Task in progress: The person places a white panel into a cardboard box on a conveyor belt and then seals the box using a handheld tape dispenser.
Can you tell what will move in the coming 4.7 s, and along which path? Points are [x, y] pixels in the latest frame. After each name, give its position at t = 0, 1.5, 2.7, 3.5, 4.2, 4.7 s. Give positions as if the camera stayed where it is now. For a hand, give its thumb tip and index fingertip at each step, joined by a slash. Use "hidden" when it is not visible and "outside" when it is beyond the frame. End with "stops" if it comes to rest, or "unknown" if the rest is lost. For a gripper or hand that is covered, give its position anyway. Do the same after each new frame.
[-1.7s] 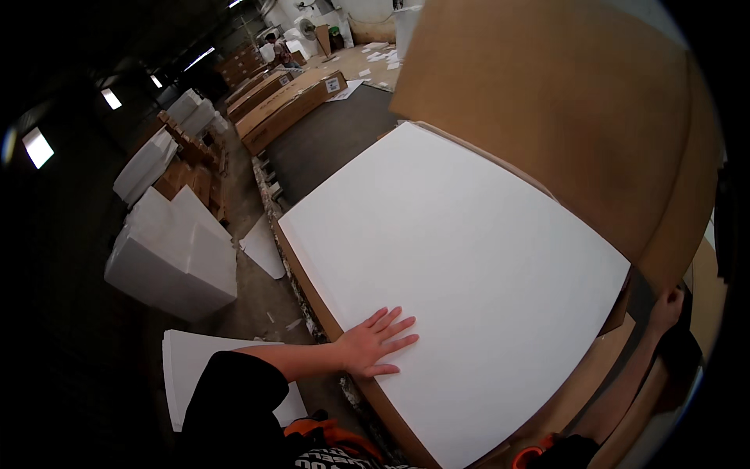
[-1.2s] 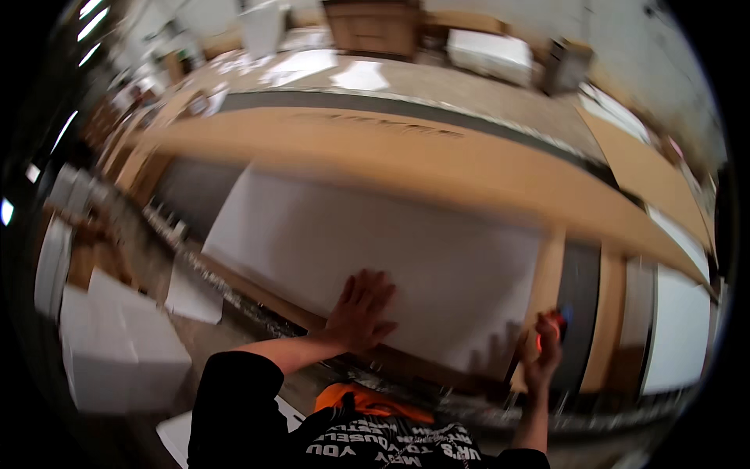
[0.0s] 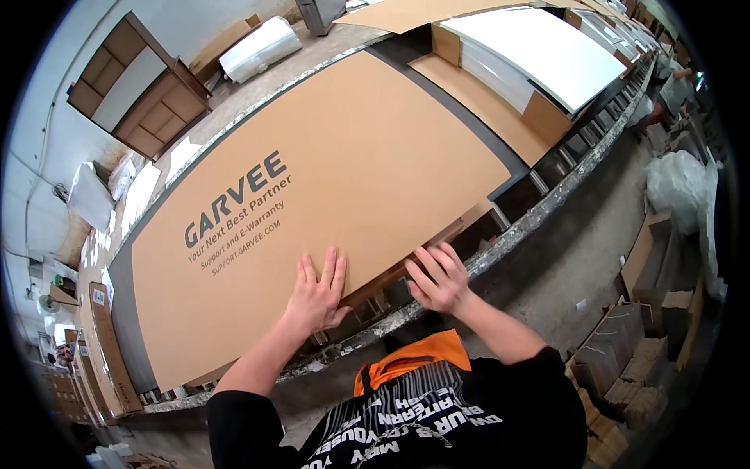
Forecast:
large GARVEE cardboard box: [311, 217] [315, 197] [271, 243] [277, 242] [227, 285] [218, 286]
orange and blue tape dispenser: hidden hidden [452, 256] [413, 315] [291, 235] [371, 336]
left hand: [343, 310]/[339, 259] [351, 297]/[351, 247] [364, 283]/[368, 242] [387, 261]/[371, 205] [268, 343]/[257, 311] [270, 351]/[264, 325]
right hand: [409, 266]/[413, 253] [415, 174]/[428, 169] [429, 288]/[431, 268] [409, 342]/[409, 316] [238, 287]/[238, 259] [312, 368]/[318, 347]

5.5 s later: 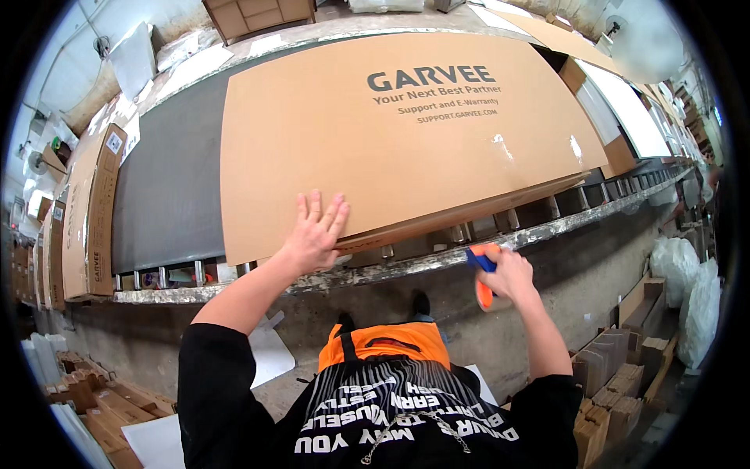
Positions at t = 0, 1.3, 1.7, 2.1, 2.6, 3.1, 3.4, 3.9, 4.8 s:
large GARVEE cardboard box: [393, 147] [365, 151] [363, 155] [363, 153] [389, 139] [389, 139] [389, 139] [413, 134] [471, 129]
orange and blue tape dispenser: [485, 272] [315, 207] [340, 271] [352, 291] [425, 274] [486, 219] [450, 215] [425, 222] [596, 181]
left hand: [333, 252]/[343, 205] [331, 254]/[307, 204] [324, 253]/[314, 206] [342, 247]/[318, 196] [377, 253]/[390, 248] [258, 264]/[259, 266] [255, 250]/[248, 254] [302, 238]/[292, 220] [544, 189]/[532, 155]
right hand: [484, 273]/[488, 253] [336, 221]/[340, 189] [339, 286]/[348, 273] [363, 315]/[359, 289] [444, 288]/[426, 282] [498, 230]/[470, 222] [478, 227]/[446, 219] [449, 242]/[426, 227] [570, 199]/[568, 196]

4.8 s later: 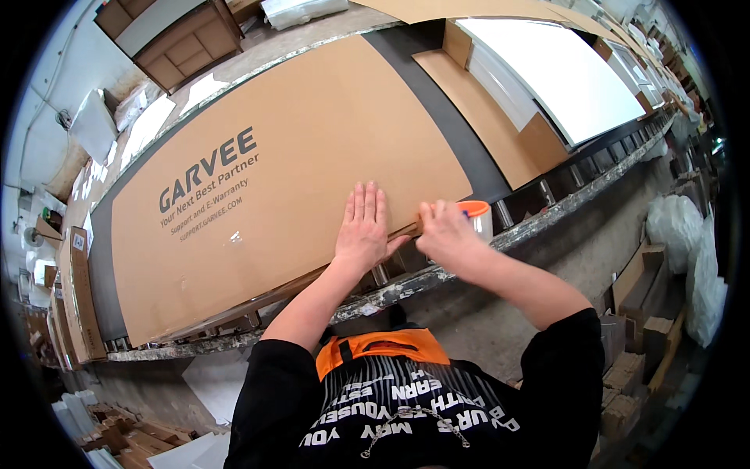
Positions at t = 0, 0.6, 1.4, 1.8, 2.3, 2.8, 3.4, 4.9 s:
large GARVEE cardboard box: [281, 193] [237, 208] [206, 230] [213, 239] [195, 221] [209, 228] [219, 229] [220, 286]
orange and blue tape dispenser: [469, 219] [457, 216] [144, 330] stops
left hand: [402, 234]/[377, 193] [403, 237]/[376, 189] [186, 337]/[153, 309] [177, 336]/[152, 308] [178, 295]/[156, 259] [225, 292]/[193, 283] [222, 293]/[192, 284] [234, 403]/[220, 401]
right hand: [439, 244]/[438, 237] [454, 227]/[444, 190] [382, 163]/[413, 139] [412, 168]/[409, 175] [346, 261]/[367, 244] [305, 131]/[331, 111] [327, 82]/[345, 79] [363, 215]/[380, 207]

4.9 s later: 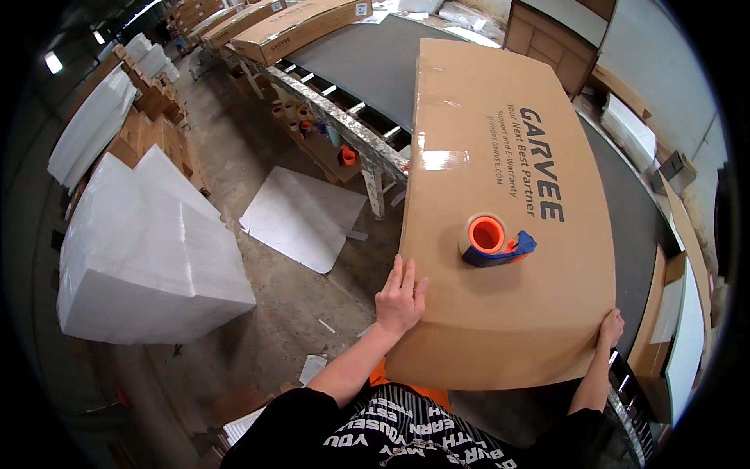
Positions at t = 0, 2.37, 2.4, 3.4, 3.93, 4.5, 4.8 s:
large GARVEE cardboard box: [510, 211] [538, 181] [540, 181] [530, 172] [500, 145] [495, 131] [494, 126]
orange and blue tape dispenser: [493, 242] [493, 242] [493, 242] [493, 242] [493, 242] [530, 201] [543, 197]
left hand: [425, 281]/[411, 260] [433, 219]/[473, 196] [435, 220]/[474, 196] [467, 261]/[513, 249] [467, 267]/[504, 249] [482, 277]/[518, 263] [472, 261]/[511, 249]
right hand: [619, 308]/[615, 314] [541, 328]/[534, 311] [551, 315]/[543, 303] [567, 273]/[565, 262] [532, 205]/[573, 194] [518, 227]/[522, 213] [545, 209]/[563, 217]

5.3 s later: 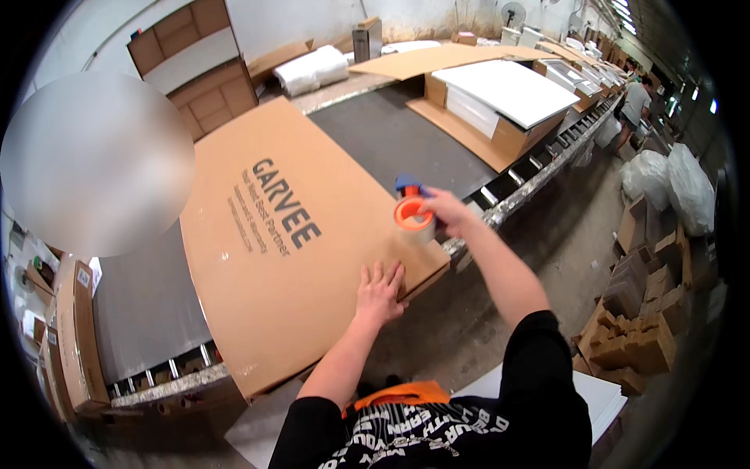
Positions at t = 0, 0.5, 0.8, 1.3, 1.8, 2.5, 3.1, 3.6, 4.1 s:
large GARVEE cardboard box: [299, 240] [298, 246] [305, 243] [298, 249] [277, 262] [250, 271] [275, 259] [282, 247] [284, 244]
orange and blue tape dispenser: [414, 211] [459, 306] [439, 315] [443, 383] [380, 400] [290, 387] [429, 351] [444, 308] [359, 350]
left hand: [403, 305]/[397, 263] [399, 304]/[403, 255] [403, 296]/[422, 251] [409, 295]/[420, 281] [274, 389]/[261, 351] [265, 390]/[238, 353] [358, 343]/[338, 299] [390, 304]/[374, 270] [396, 304]/[388, 299]
right hand: [419, 209]/[407, 191] [451, 304]/[453, 293] [426, 310]/[428, 300] [444, 389]/[447, 378] [381, 406]/[388, 387] [287, 411]/[294, 400] [432, 354]/[434, 328] [443, 305]/[434, 297] [367, 349]/[376, 331]

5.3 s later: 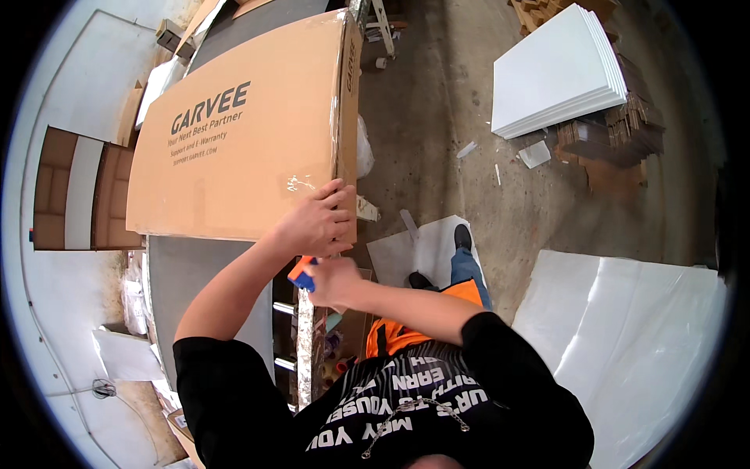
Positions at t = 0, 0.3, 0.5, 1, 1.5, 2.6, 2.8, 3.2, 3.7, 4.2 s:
large GARVEE cardboard box: [246, 147] [246, 144] [250, 142] [255, 140] [264, 140] [248, 124] [252, 115] [248, 103] [246, 90] [244, 99]
orange and blue tape dispenser: [312, 279] [387, 283] [372, 239] [343, 294] [364, 299] [494, 147] [486, 124] [418, 79] [378, 74] [402, 88]
left hand: [346, 251]/[346, 226] [331, 257]/[331, 194] [340, 261]/[327, 190] [333, 257]/[324, 195] [336, 267]/[325, 200] [341, 73]/[332, 61] [346, 67]/[329, 65] [349, 57]/[301, 57] [366, 83]/[307, 79] [355, 99]/[308, 80]
right hand: [315, 294]/[314, 272] [383, 277]/[372, 254] [382, 238]/[372, 213] [351, 312]/[335, 287] [365, 297]/[359, 270] [498, 152]/[500, 135] [487, 126]/[488, 112] [417, 73]/[406, 69] [381, 71]/[357, 81] [405, 86]/[383, 98]

